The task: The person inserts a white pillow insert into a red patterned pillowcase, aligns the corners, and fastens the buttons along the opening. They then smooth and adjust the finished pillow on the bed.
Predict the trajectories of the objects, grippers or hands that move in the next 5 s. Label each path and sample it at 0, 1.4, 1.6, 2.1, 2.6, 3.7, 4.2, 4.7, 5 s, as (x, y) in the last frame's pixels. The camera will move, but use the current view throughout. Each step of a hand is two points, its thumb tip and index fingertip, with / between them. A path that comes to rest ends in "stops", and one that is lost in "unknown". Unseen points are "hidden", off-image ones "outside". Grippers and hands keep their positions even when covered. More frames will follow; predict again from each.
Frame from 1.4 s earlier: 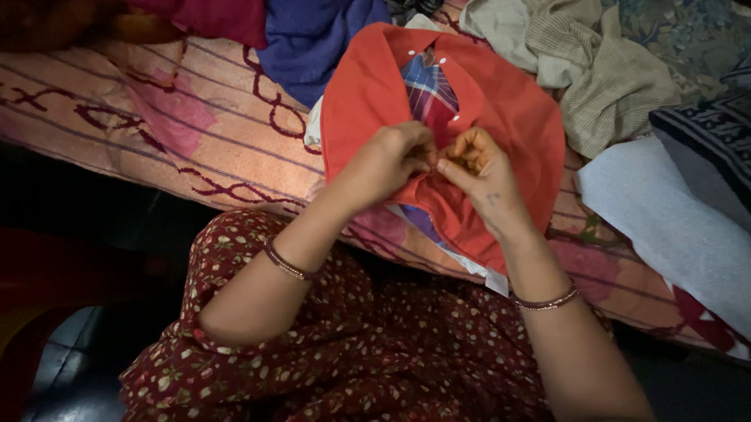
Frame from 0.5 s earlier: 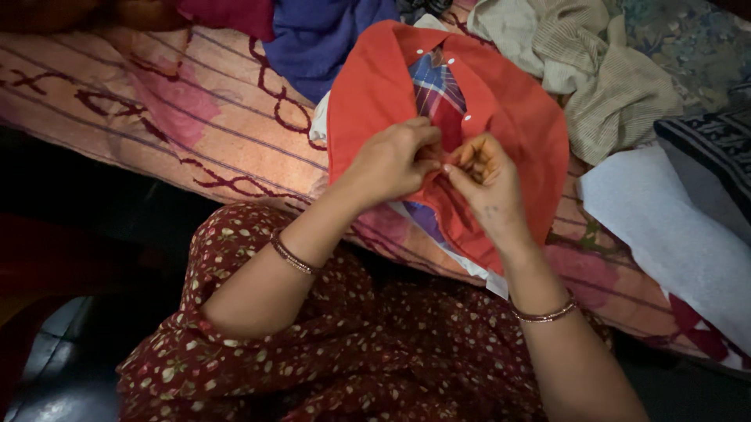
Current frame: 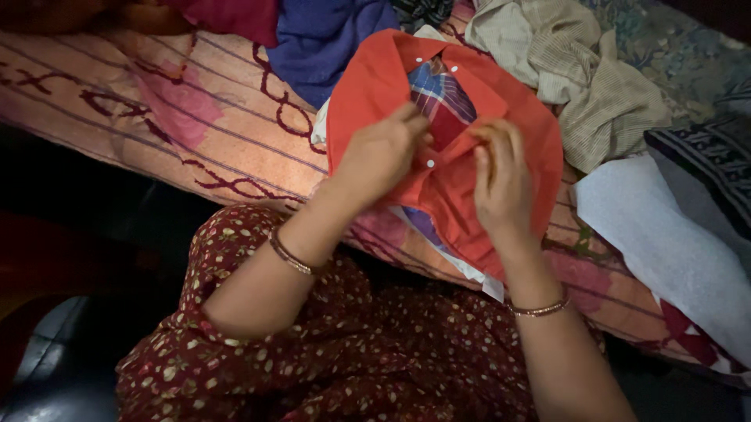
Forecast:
red buttoned pillowcase: (448, 145) (438, 142) (437, 144) (440, 154) (441, 148) (434, 148) stops
left hand: (423, 140)/(422, 135) (438, 114)/(436, 101) (434, 126)/(433, 114) (426, 132)/(428, 120) (428, 132)/(430, 117) (441, 139)/(439, 124) (431, 137)/(441, 131) (440, 137)/(440, 125) (437, 134)/(438, 119)
right hand: (481, 145)/(477, 131) (459, 133)/(457, 127) (448, 143)/(460, 143) (461, 149)/(449, 124) (454, 143)/(448, 120) (456, 141)/(463, 131) (452, 138)/(452, 130) (453, 134)/(464, 128) (455, 134)/(471, 130)

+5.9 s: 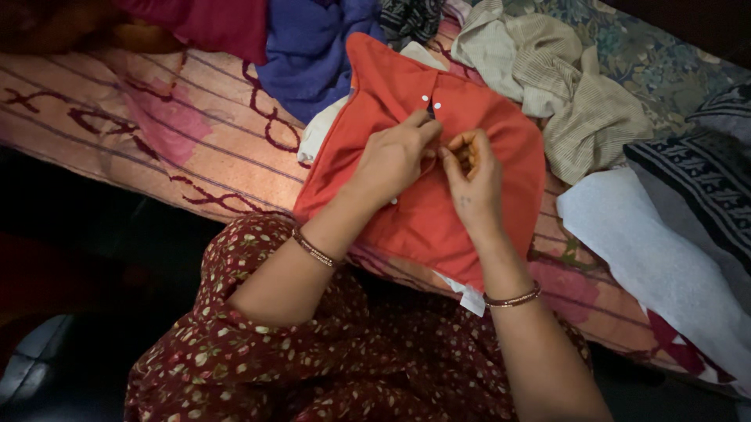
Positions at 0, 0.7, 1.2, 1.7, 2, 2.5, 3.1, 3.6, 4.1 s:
left hand: (431, 155)/(431, 139) (408, 115)/(391, 103) (399, 107)/(399, 105) (420, 94)/(411, 82) (426, 107)/(429, 95) (434, 108)/(430, 104) (394, 67)/(397, 59) (406, 154)/(415, 138) (420, 131)/(422, 120)
right hand: (443, 149)/(453, 147) (419, 130)/(441, 108) (421, 132)/(440, 121) (446, 120)/(452, 120) (448, 119)/(455, 110) (441, 123)/(445, 109) (464, 113)/(469, 103) (434, 128)/(428, 124) (433, 132)/(422, 135)

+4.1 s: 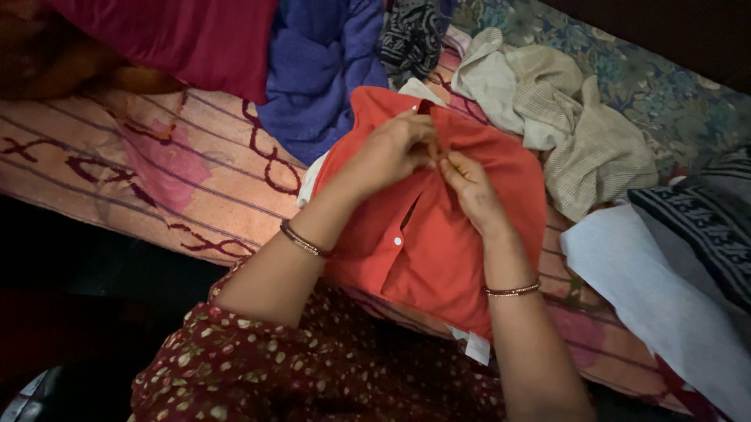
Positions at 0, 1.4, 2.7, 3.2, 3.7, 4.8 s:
red buttoned pillowcase: (429, 205) (437, 189) (437, 188) (469, 138) (417, 145) (441, 97)
white pillow insert: (310, 182) (310, 182) (310, 182) (310, 182) (310, 182) (595, 221)
left hand: (428, 165)/(431, 154) (417, 215)/(417, 209) (360, 148)/(364, 93) (368, 122)/(333, 44) (393, 171)/(382, 164) (390, 172)/(399, 158)
right hand: (441, 162)/(430, 165) (432, 211)/(438, 207) (517, 208)/(521, 187) (596, 123)/(609, 95) (547, 151)/(560, 131) (624, 228)/(662, 189)

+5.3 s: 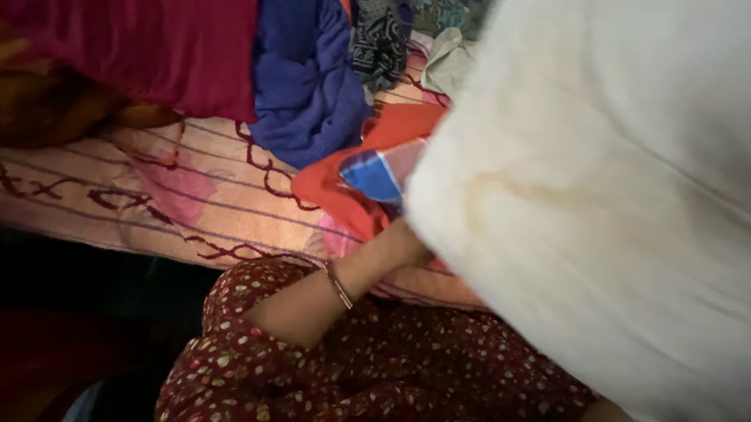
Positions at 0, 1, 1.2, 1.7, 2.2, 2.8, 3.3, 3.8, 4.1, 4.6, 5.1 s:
red buttoned pillowcase: (370, 176) (348, 182) (355, 186) (385, 186) (381, 188) (299, 119) (442, 156) (435, 174) (438, 219) (443, 223) (440, 225)
white pillow insert: (598, 199) (464, 194) (464, 183) (561, 175) (505, 192) (470, 222) (460, 272) stops
left hand: (439, 236)/(444, 231) (409, 213)/(417, 168) (418, 222)/(413, 174) (387, 228)/(374, 183) (399, 198)/(402, 155) (216, 68)/(207, 56) (445, 188)/(464, 158) (385, 214)/(388, 206) (435, 281)/(449, 273) (390, 173)/(369, 146) (374, 135)/(382, 139)
right hand: (666, 185)/(668, 157) (409, 257)/(452, 174) (440, 209)/(473, 149) (591, 193)/(634, 153) (518, 203)/(549, 153) (479, 272)/(480, 208) (474, 196)/(461, 186) (512, 188)/(508, 178) (522, 196)/(495, 186) (555, 188)/(577, 174) (475, 229)/(491, 198)

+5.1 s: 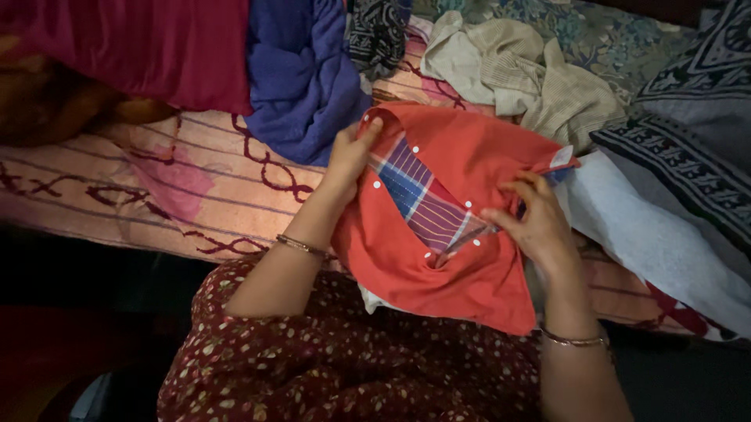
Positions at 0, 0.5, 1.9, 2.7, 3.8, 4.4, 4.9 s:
red buttoned pillowcase: (448, 213) (442, 209) (338, 133) (358, 143) (361, 155) (324, 112) (320, 119)
white pillow insert: (373, 300) (373, 300) (373, 300) (482, 233) (555, 190) (441, 233) (432, 244)
left hand: (379, 122)/(387, 126) (366, 136)/(365, 113) (302, 162)/(278, 102) (373, 201)/(374, 162) (370, 189)/(370, 182) (340, 156)/(344, 148) (335, 126)/(333, 122)
right hand: (484, 216)/(501, 184) (499, 211)/(502, 190) (431, 157)/(441, 105) (417, 311)/(409, 245) (621, 269)/(688, 225) (372, 305)/(361, 251) (366, 342)/(346, 288)

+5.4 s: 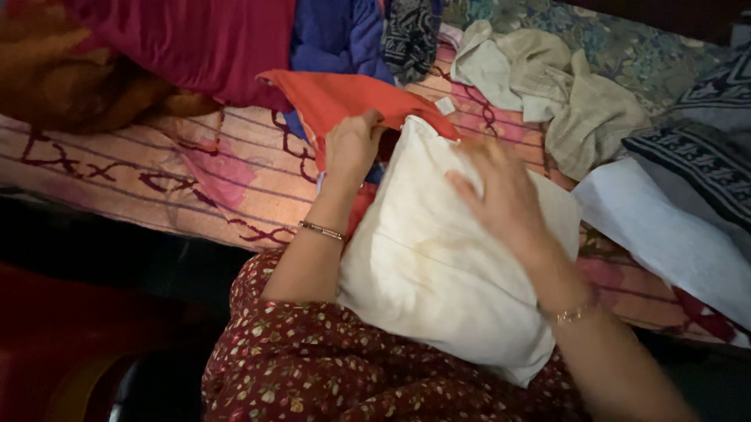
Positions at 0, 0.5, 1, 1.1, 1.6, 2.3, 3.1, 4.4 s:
red buttoned pillowcase: (350, 115) (350, 117) (358, 118) (360, 115) (353, 115) (360, 126) (405, 125) (449, 145)
white pillow insert: (452, 249) (445, 266) (431, 263) (421, 258) (405, 254) (403, 261) (408, 249) (455, 255)
left hand: (382, 126)/(378, 119) (390, 126)/(392, 111) (404, 122)/(396, 123) (387, 122)/(379, 121) (371, 134)/(374, 126) (436, 133)/(434, 131) (325, 158)/(312, 138) (383, 197)/(391, 187)
right hand: (454, 180)/(461, 152) (432, 205)/(443, 175) (393, 173)/(402, 154) (372, 175)/(376, 149) (406, 148)/(405, 140) (431, 192)/(434, 160) (478, 170)/(486, 159) (424, 181)/(436, 157)

